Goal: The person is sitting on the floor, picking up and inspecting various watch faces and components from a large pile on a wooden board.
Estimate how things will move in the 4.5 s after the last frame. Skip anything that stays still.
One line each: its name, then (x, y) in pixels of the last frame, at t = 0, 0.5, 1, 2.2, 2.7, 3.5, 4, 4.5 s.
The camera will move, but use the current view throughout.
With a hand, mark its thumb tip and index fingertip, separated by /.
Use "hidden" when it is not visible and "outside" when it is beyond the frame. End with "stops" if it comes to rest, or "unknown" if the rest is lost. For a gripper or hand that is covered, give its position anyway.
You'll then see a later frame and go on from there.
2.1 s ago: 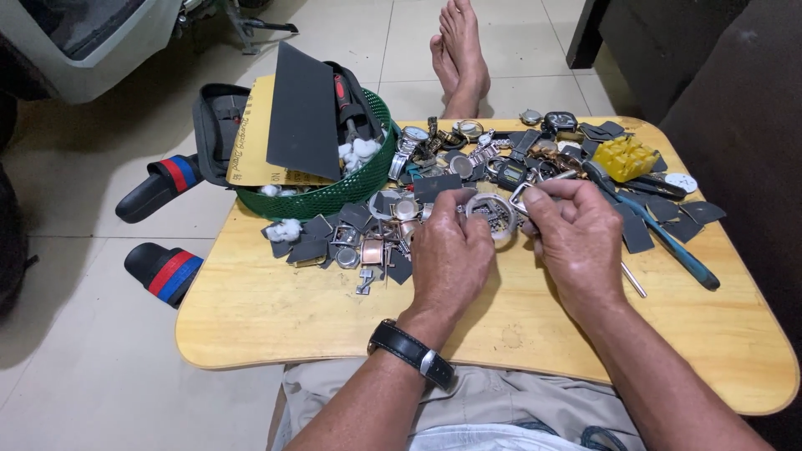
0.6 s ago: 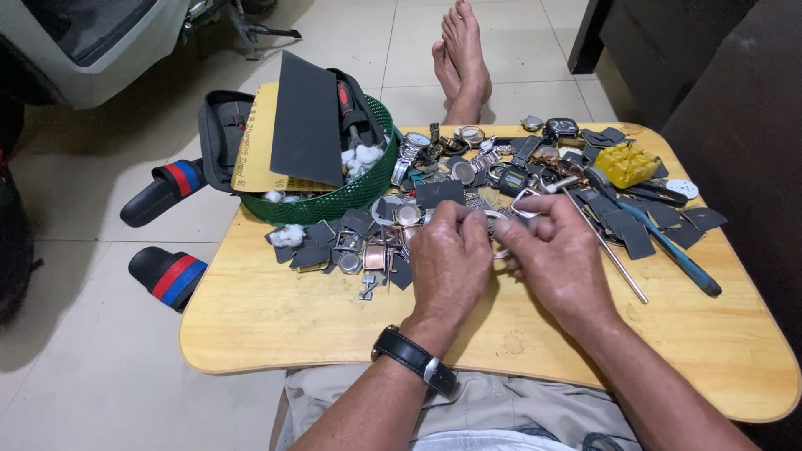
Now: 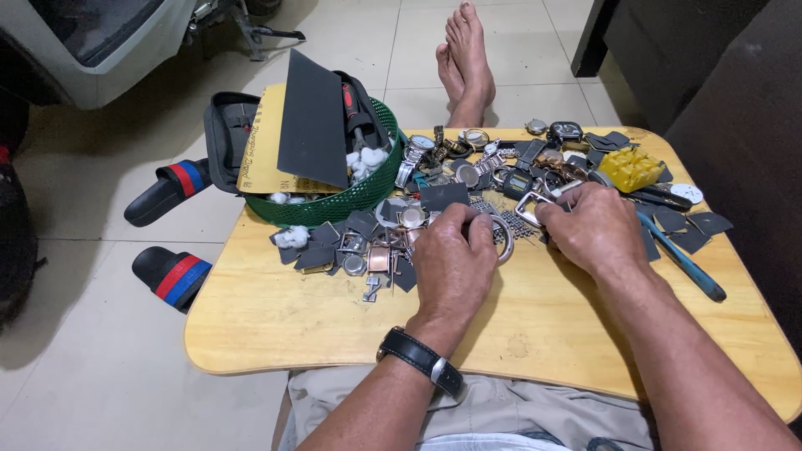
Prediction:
rectangular silver watch case: (533, 208) (533, 197) (503, 230) stops
left hand: (480, 222)/(486, 225) (478, 215)/(476, 201) (482, 213)/(494, 231) (493, 221)/(500, 219) stops
right hand: (553, 213)/(558, 213) (558, 205)/(557, 206) (510, 202)/(516, 203) (522, 202)/(532, 197) (517, 206)/(517, 207) (512, 211)/(527, 197) (512, 211)/(528, 192) (514, 215)/(525, 200)

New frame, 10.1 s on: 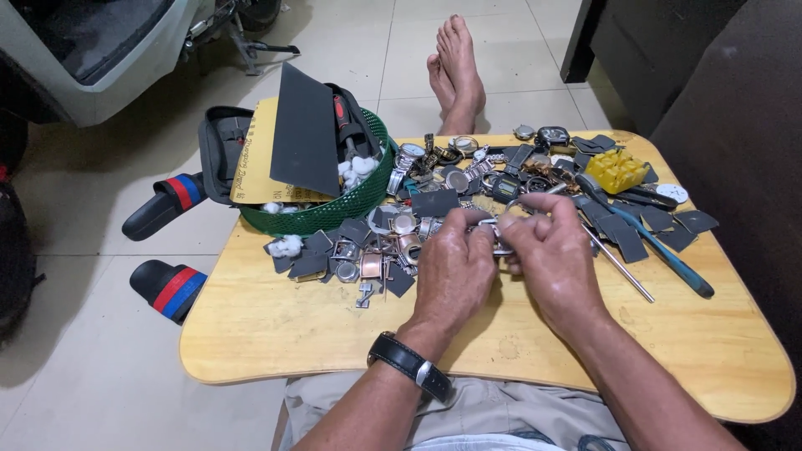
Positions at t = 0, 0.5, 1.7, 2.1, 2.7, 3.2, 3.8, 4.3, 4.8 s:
small dark gray sandpaper piece: hidden hidden hidden (510, 251) hidden hidden (525, 233) (524, 227) hidden
right hand: (504, 219)/(525, 201) (510, 210)/(523, 203) (512, 213)/(522, 205) (502, 227)/(519, 210) (511, 213)/(526, 202) (518, 209)/(529, 201) (526, 209)/(519, 203) (528, 202)/(528, 198) (501, 222)/(519, 208)

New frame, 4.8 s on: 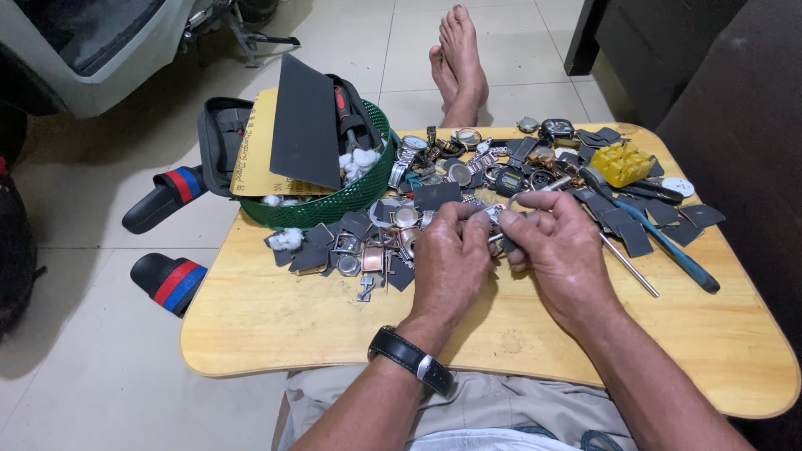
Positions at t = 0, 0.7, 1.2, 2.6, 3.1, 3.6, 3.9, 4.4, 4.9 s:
rectangular silver watch case: (495, 225) (507, 228) (496, 224) (499, 226) (513, 236) stops
left hand: (476, 218)/(481, 215) (491, 228)/(492, 227) (477, 220)/(478, 209) (479, 219)/(489, 210) (497, 227)/(496, 212) (491, 226)/(487, 213) (489, 225)/(486, 212) (497, 232)/(500, 220) (496, 231)/(499, 218)
right hand: (504, 215)/(522, 202) (523, 202)/(535, 194) (500, 219)/(523, 197) (509, 207)/(523, 199) (520, 198)/(531, 190) (511, 204)/(524, 194) (512, 206)/(525, 194) (512, 199)/(527, 192) (521, 198)/(532, 192)

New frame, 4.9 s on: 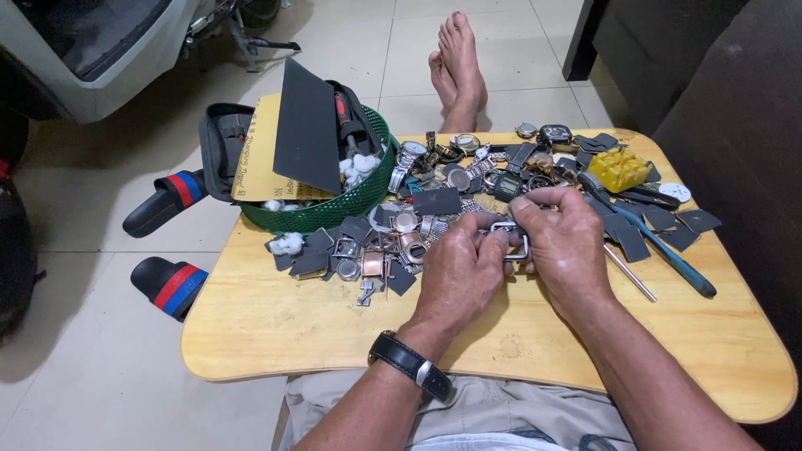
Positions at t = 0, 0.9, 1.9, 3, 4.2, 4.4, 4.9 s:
rectangular silver watch case: (510, 241) (496, 231) (498, 234) (508, 237) (497, 235) (512, 237) (494, 233)
left hand: (497, 236)/(500, 223) (489, 227)/(483, 218) (488, 230)/(490, 229) (491, 233)/(497, 233) (477, 225)/(484, 227) (494, 234)/(493, 233) (480, 229)/(493, 216)
right hand: (522, 203)/(532, 197) (514, 210)/(527, 199) (516, 218)/(522, 212) (521, 209)/(531, 202) (506, 223)/(521, 209) (527, 204)/(538, 197) (510, 222)/(524, 207)

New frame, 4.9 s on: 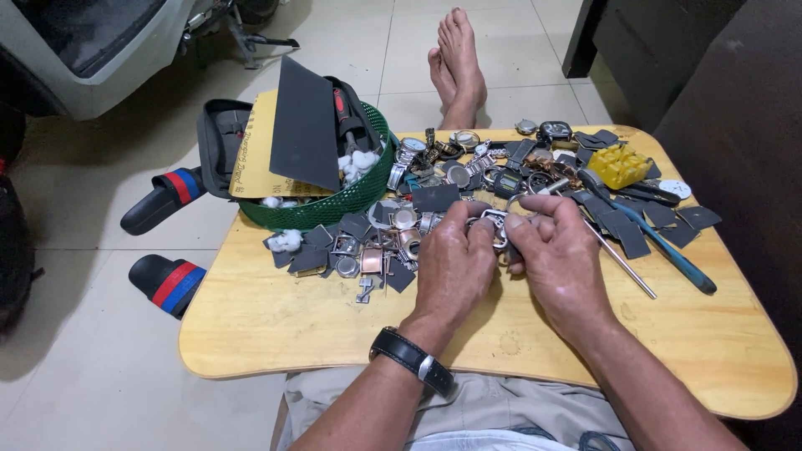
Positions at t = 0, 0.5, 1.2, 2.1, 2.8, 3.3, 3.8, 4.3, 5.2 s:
rectangular silver watch case: (494, 229) (499, 229) (499, 231) (500, 231) (492, 231) (508, 234) (502, 235) (517, 237) (504, 231)
small dark gray sandpaper piece: (513, 249) hidden hidden hidden (514, 243) (517, 239) (521, 234) stops
left hand: (479, 226)/(493, 212) (483, 223)/(484, 216) (482, 224)/(486, 215) (487, 231)/(487, 231) (481, 224)/(488, 217) (489, 226)/(497, 225) (482, 225)/(488, 223) (497, 233)/(497, 233) (497, 234)/(500, 218)
right hand: (510, 219)/(524, 203) (522, 207)/(535, 196) (521, 204)/(535, 194) (515, 212)/(530, 204) (509, 214)/(524, 199) (517, 198)/(531, 196) (505, 212)/(523, 200) (521, 200)/(532, 194) (522, 207)/(533, 198)

